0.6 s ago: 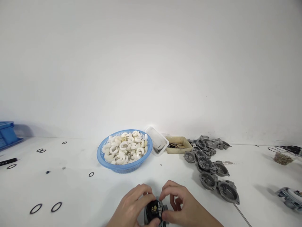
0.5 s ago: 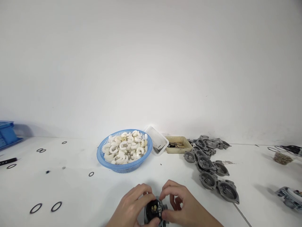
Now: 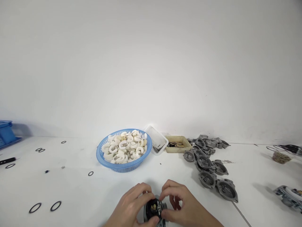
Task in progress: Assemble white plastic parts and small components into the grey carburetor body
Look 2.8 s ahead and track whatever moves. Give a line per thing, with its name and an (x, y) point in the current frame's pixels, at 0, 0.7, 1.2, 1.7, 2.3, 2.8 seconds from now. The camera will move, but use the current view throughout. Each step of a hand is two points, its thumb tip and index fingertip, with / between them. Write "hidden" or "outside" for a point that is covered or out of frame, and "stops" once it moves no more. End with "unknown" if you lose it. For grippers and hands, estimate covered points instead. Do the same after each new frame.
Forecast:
left hand: (149, 213)/(157, 201) (148, 214)/(156, 202) (151, 212)/(156, 196) (143, 202)/(149, 197) (144, 199)/(150, 195) (146, 194)/(150, 198)
right hand: (164, 217)/(159, 205) (164, 217)/(159, 206) (167, 224)/(158, 201) outside/(153, 200) (155, 226)/(150, 203) (161, 224)/(154, 199)

